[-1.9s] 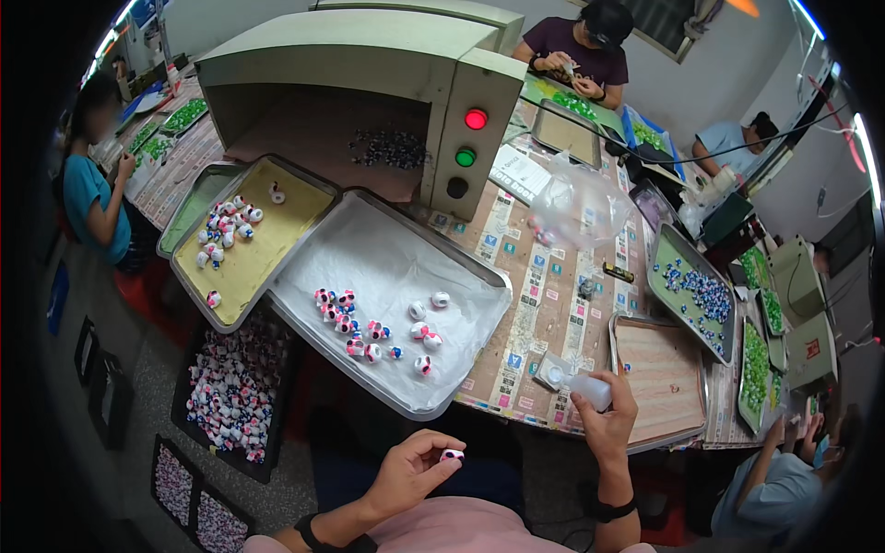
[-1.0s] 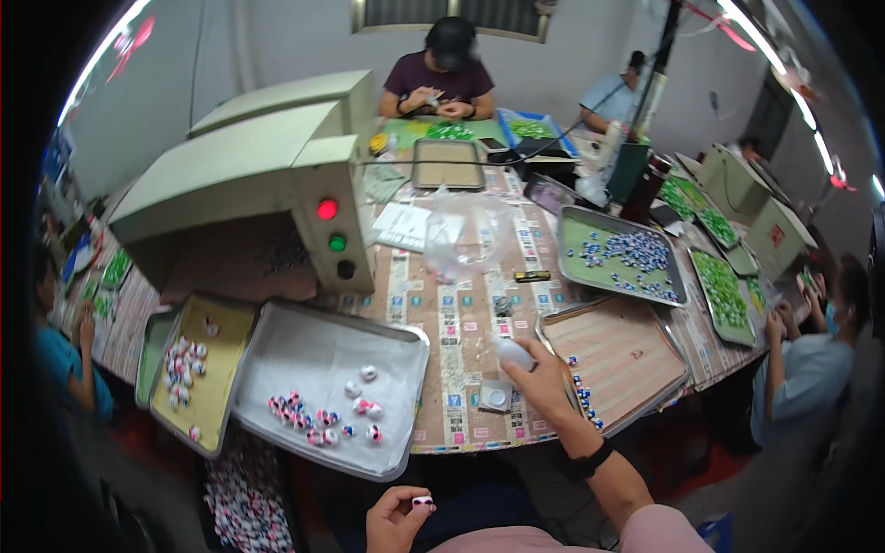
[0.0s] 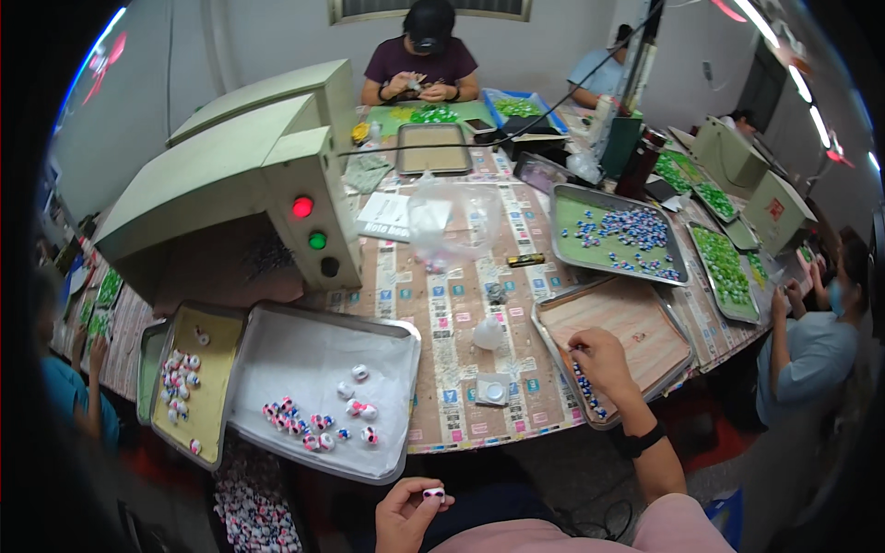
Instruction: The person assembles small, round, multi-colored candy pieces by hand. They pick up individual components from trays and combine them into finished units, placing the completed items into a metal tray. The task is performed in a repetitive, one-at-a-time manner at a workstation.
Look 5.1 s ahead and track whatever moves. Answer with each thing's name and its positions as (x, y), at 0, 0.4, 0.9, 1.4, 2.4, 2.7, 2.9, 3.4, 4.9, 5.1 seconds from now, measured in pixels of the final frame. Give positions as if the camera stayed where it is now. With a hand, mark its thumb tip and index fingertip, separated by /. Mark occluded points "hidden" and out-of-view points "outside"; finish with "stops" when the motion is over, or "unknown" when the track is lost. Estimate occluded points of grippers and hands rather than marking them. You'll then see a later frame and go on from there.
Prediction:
round white and pink head piece: (434, 494) (453, 480) (449, 480) (455, 468) (465, 473) (434, 479) (353, 455) (339, 437) hidden (332, 442)
small blue body piece: hidden (540, 395) (505, 387) (503, 392) (478, 470) (451, 473) (362, 444) (346, 428) hidden (343, 437)
small blue body piece: hidden hidden hidden hidden hidden hidden hidden hidden (454, 472) (469, 455)
left hand: (439, 497)/(442, 482) (451, 484)/(452, 465) (449, 486)/(451, 465) (457, 475)/(457, 454) (471, 482)/(468, 457) (442, 486)/(438, 467) (364, 459)/(354, 445) (348, 444)/(338, 425) (348, 457)/(343, 439) (327, 444)/(328, 426)
right hand: (577, 353)/(574, 344) (540, 404)/(536, 392) (511, 389)/(508, 381) (511, 396)/(506, 388) (486, 473)/(477, 463) (482, 477)/(470, 461) (524, 435)/(518, 424) (595, 386)/(590, 379) (461, 476)/(453, 463) (475, 459)/(467, 446)

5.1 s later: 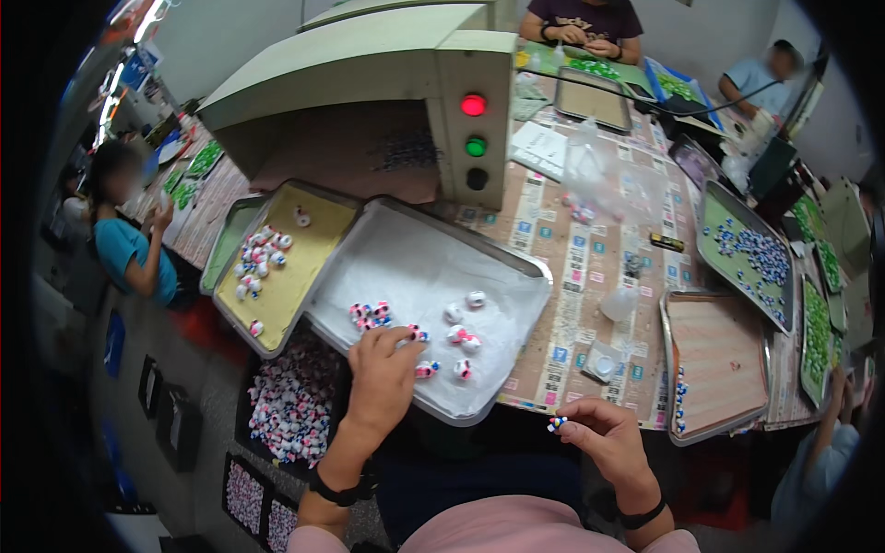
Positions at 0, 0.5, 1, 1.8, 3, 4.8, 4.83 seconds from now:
round white and pink head piece: hidden hidden (517, 442) (543, 431) (545, 439) hidden hidden
small blue body piece: (557, 423) (605, 410) (620, 374) (607, 369) (557, 440) hidden hidden
round white and pink head piece: (463, 369) (463, 369) (463, 369) (463, 369) (463, 369) (503, 433) (507, 434)
left hand: (411, 364)/(420, 346) (403, 363)/(405, 343) (517, 450)/(526, 428) (538, 436)/(549, 413) (546, 449)/(551, 428) (501, 439)/(513, 420) (504, 441)/(517, 421)
right hand: (563, 430)/(558, 413) (608, 417)/(607, 399) (623, 381)/(624, 368) (615, 374)/(615, 363) (565, 452)/(564, 439) (683, 373)/(683, 357) (684, 372)/(684, 356)

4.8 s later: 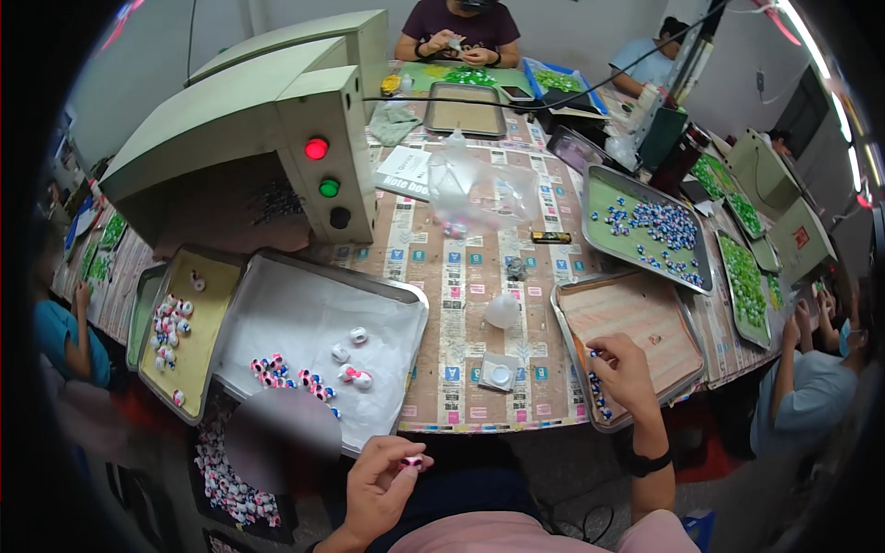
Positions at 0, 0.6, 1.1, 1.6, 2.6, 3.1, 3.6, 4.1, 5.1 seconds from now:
round white and pink head piece: (413, 462) (455, 455) (461, 451) (461, 450) (468, 448) (468, 453) (351, 417) (347, 414) (340, 409)
small blue body piece: (592, 354) (530, 404) (513, 377) (509, 378) (483, 440) (479, 451) (359, 410) (357, 408) (352, 402)
round white and pink head piece: (364, 379) (364, 379) (364, 379) (364, 379) (364, 379) (364, 379) (364, 379) (386, 398) (437, 438)
round white and pink head piece: (348, 373) (348, 373) (348, 373) (348, 373) (348, 373) (348, 373) (348, 373) (374, 402) (434, 462)
left hand: (416, 468)/(422, 447) (454, 459)/(462, 438) (459, 455)/(467, 436) (461, 455)/(469, 434) (466, 454)/(471, 432) (466, 460)/(470, 438) (363, 426)/(354, 410) (365, 395)/(364, 374) (427, 444)/(444, 431)
right hand: (597, 360)/(593, 344) (537, 414)/(530, 396) (521, 383)/(517, 372) (515, 376)/(511, 367) (492, 445)/(488, 430) (485, 455)/(479, 440) (519, 435)/(516, 422) (612, 380)/(612, 365) (611, 371)/(611, 356)

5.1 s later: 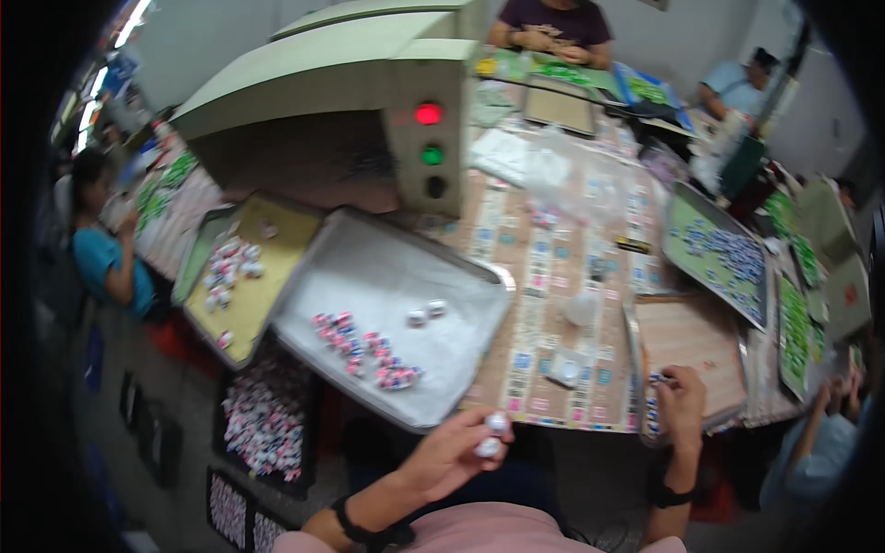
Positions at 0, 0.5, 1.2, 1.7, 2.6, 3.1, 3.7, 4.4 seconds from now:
round white and pink head piece: (496, 423) (514, 440) (508, 443) (512, 447) (520, 438) (521, 444) (523, 444) hidden
small blue body piece: (661, 379) (616, 398) (591, 389) (574, 371) (546, 423) (533, 445) (534, 446) hidden
left hand: (485, 427)/(503, 417) (503, 444)/(522, 426) (498, 448)/(511, 428) (508, 452)/(523, 436) (511, 445)/(525, 423) (517, 450)/(526, 430) (520, 453)/(526, 431) (423, 413)/(422, 397)
right hand: (663, 388)/(667, 373) (617, 403)/(617, 391) (596, 395)/(595, 382) (580, 374)/(580, 364) (558, 431)/(559, 415) (538, 453)/(538, 438) (539, 453)/(542, 439) (653, 381)/(652, 366)

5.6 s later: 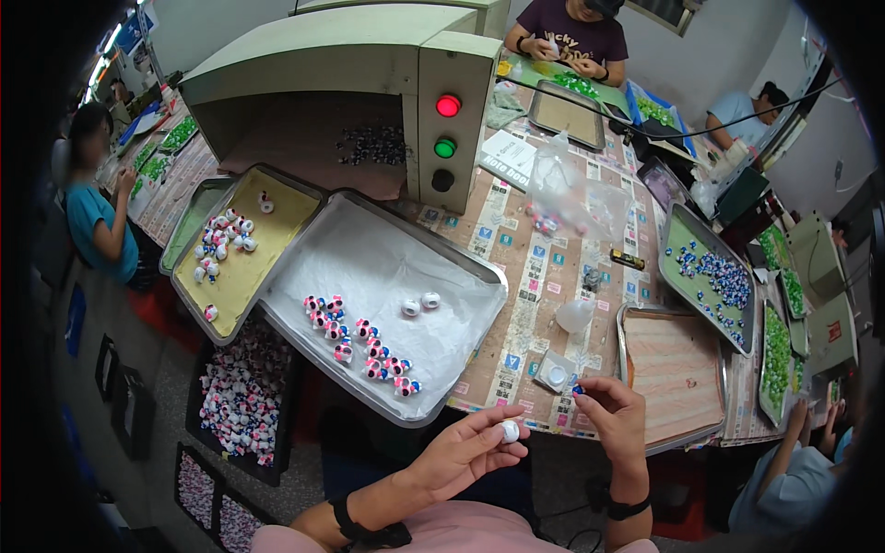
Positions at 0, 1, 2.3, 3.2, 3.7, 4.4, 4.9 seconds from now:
round white and pink head piece: (507, 431) (507, 433) (510, 442) (435, 369) (430, 337) stops
small blue body piece: (578, 391) (561, 377) (521, 444) (452, 364) (442, 339) stops
round white and pink head piece: (430, 301) (430, 301) (430, 301) (430, 301) (430, 301) (401, 313) (499, 423)
small blue body piece: hidden hidden hidden hidden hidden (634, 404) (587, 411)
round white and pink head piece: (411, 308) (411, 308) (411, 308) (411, 308) (403, 319) (392, 337) hidden
left hand: (496, 430)/(518, 414) (500, 435)/(516, 419) (506, 445)/(515, 430) (446, 373)/(442, 355) (415, 316)/(428, 293) (383, 313)/(404, 299) (485, 426)/(508, 406)
right hand: (579, 400)/(579, 386) (567, 385)/(569, 374) (528, 452)/(528, 435) (539, 441)/(537, 427) (616, 414)/(619, 405) (632, 413)/(635, 398) (587, 418)/(590, 401)

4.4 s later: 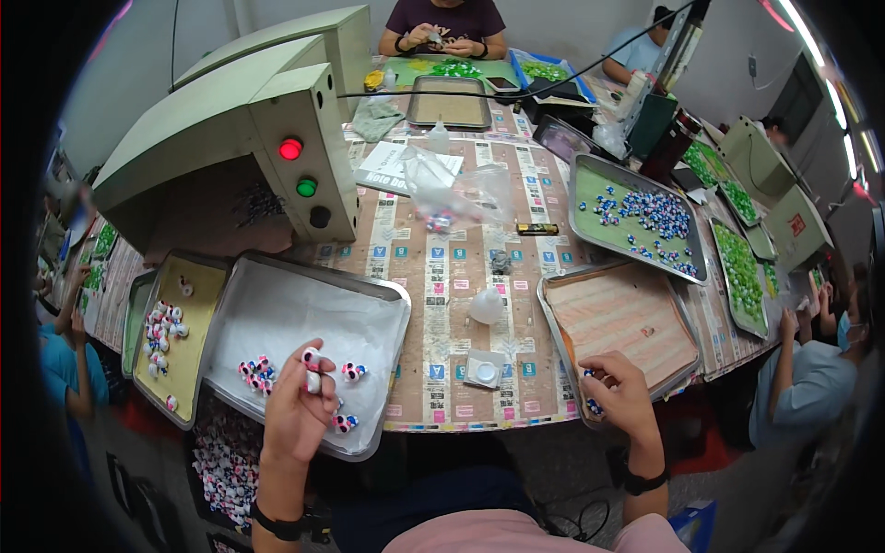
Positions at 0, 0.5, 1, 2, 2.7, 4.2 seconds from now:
round white and pink head piece: (311, 358) (436, 437) (432, 439) (452, 439) (455, 446) hidden
small blue body piece: (588, 373) (533, 397) (497, 370) (472, 432) (469, 443) hidden
round white and pink head piece: (312, 382) hidden hidden (436, 449) (437, 454) hidden
small blue body piece: hidden hidden (582, 415) (582, 415) (582, 415) (594, 401)
left hand: (299, 362)/(316, 342) (425, 443)/(445, 417) (423, 441)/(437, 425) (444, 446)/(453, 421) (451, 452)/(459, 430) (354, 378)/(349, 358)
right hand: (588, 383)/(587, 367) (535, 405)/(533, 387) (504, 375)/(500, 364) (481, 440)/(478, 424) (478, 454)/(471, 435) (600, 410)/(602, 394)

